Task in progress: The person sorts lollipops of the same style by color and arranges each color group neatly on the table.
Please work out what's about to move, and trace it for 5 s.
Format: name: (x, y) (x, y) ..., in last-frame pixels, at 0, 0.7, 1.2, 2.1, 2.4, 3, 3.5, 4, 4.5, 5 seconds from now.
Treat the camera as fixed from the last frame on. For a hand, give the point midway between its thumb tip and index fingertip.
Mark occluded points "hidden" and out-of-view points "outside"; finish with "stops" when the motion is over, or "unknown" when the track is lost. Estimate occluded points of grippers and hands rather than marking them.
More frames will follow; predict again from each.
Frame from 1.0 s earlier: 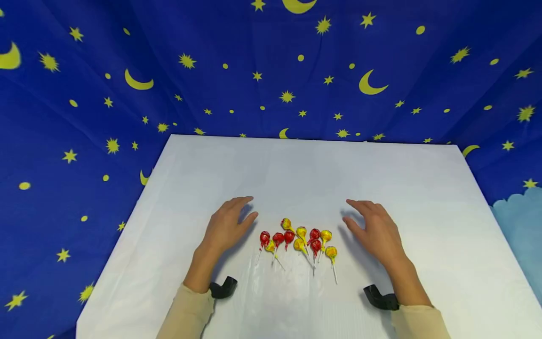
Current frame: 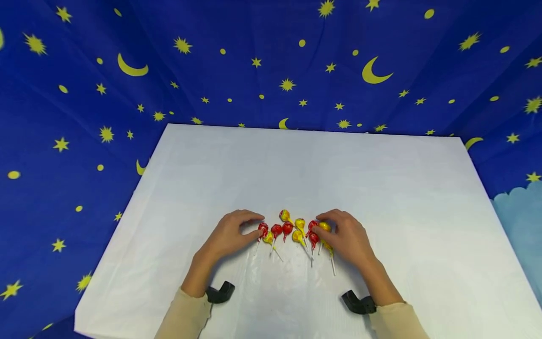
red lollipop: (263, 230) (263, 228) (263, 227) (267, 208) (271, 199) (281, 185) (289, 174) (295, 166) (298, 162) (299, 155)
left hand: (260, 227) (261, 228) (261, 227) (266, 208) (269, 200) (280, 184) (288, 175) (293, 166) (297, 161) (299, 155)

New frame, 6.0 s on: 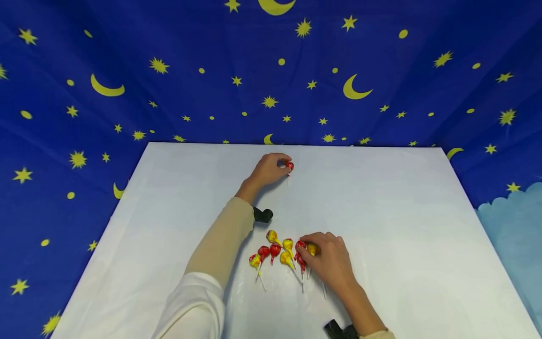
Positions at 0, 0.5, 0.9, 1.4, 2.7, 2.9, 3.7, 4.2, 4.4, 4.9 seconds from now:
left hand: (289, 165) (287, 166) (282, 172) (272, 186) (259, 249) (259, 259) (254, 260) stops

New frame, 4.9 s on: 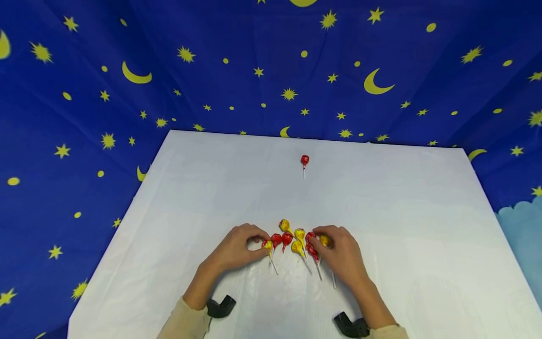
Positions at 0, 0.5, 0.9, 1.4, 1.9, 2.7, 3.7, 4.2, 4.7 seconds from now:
red lollipop: (311, 237) (311, 236) (313, 229) (318, 215) (323, 195) (319, 174) (315, 162) stops
right hand: (310, 237) (308, 235) (311, 228) (317, 214) (322, 194) (318, 172) (314, 160) stops

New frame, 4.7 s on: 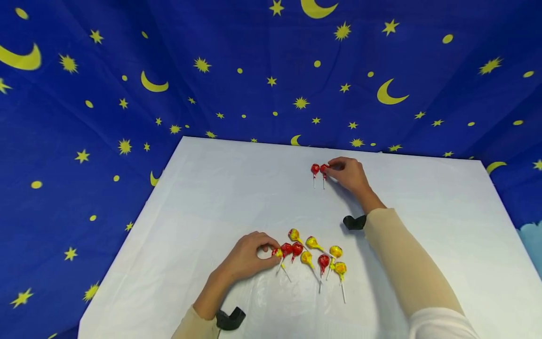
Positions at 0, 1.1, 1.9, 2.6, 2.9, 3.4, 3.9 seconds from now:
right hand: (325, 168) (329, 191) (330, 219) (334, 246) (333, 253) stops

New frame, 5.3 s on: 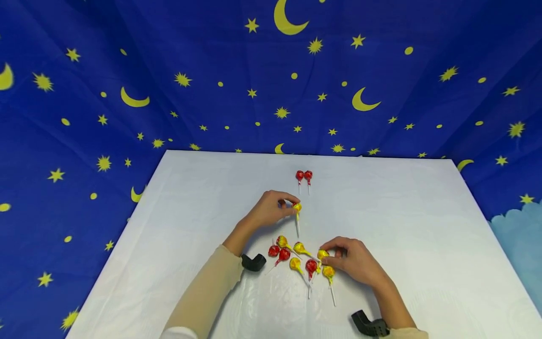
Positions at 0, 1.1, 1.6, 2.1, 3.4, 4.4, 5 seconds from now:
yellow lollipop: (297, 207) (301, 198) stops
left hand: (296, 208) (301, 197) (300, 198) (302, 197) (289, 201) (280, 230) (275, 248)

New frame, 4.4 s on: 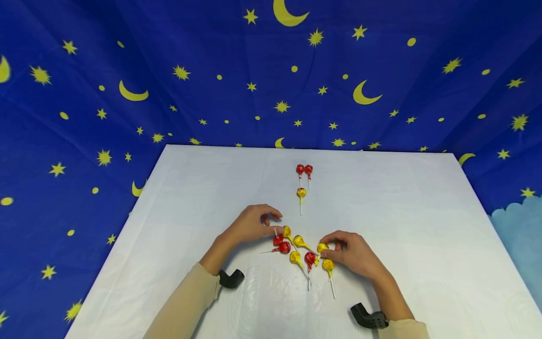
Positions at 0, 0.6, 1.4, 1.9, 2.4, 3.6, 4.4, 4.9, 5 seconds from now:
yellow lollipop: (323, 248) (323, 248) (323, 248) (322, 247) (323, 241) (322, 214) (313, 201) (311, 196) (311, 195)
left hand: (280, 224) (275, 243) (273, 249) stops
right hand: (319, 250) (319, 249) (319, 249) (319, 248) (321, 242) (320, 214) (312, 201) (309, 195) (310, 194)

